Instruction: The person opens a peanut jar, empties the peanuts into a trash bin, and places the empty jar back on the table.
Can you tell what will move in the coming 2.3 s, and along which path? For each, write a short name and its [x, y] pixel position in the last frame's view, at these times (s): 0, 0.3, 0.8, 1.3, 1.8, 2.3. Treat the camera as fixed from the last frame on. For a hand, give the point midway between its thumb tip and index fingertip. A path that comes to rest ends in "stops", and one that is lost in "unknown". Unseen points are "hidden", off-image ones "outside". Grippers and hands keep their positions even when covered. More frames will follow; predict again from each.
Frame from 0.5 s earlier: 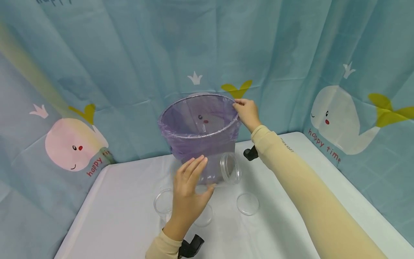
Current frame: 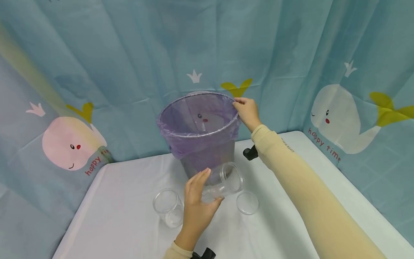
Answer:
clear plastic jar: [221, 183] [220, 185] [221, 190] [225, 195] stops
left hand: [212, 187] [213, 189] [217, 195] [222, 201] stops

